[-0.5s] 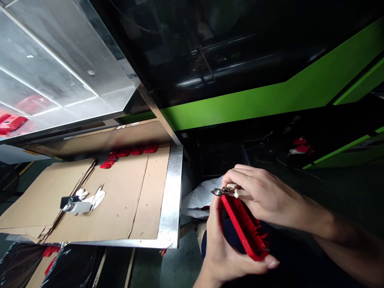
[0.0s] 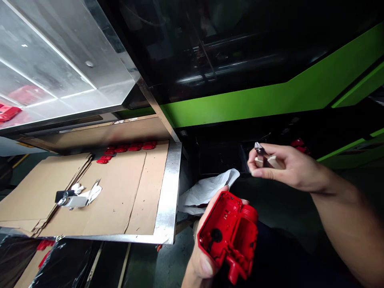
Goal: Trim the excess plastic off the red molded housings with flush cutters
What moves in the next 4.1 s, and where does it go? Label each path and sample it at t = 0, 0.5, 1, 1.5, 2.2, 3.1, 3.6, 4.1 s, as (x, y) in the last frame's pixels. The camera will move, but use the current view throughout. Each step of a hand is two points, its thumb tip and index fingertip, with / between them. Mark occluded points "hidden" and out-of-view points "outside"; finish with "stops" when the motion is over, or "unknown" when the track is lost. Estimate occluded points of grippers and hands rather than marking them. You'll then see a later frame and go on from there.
red molded plastic housing: (228, 220) (215, 217) (219, 216) (217, 218) (219, 219) (222, 205) (215, 203) (211, 204)
flush cutters with cream handles: (264, 157) (267, 145) (245, 184) (221, 203) (221, 205) (234, 185) (224, 197) (293, 179)
right hand: (249, 169)/(247, 162) (272, 151)/(255, 145) (256, 197)/(241, 164) (218, 213)/(217, 194) (216, 214)/(217, 196) (223, 205)/(226, 180) (221, 205)/(221, 203) (259, 171)/(268, 171)

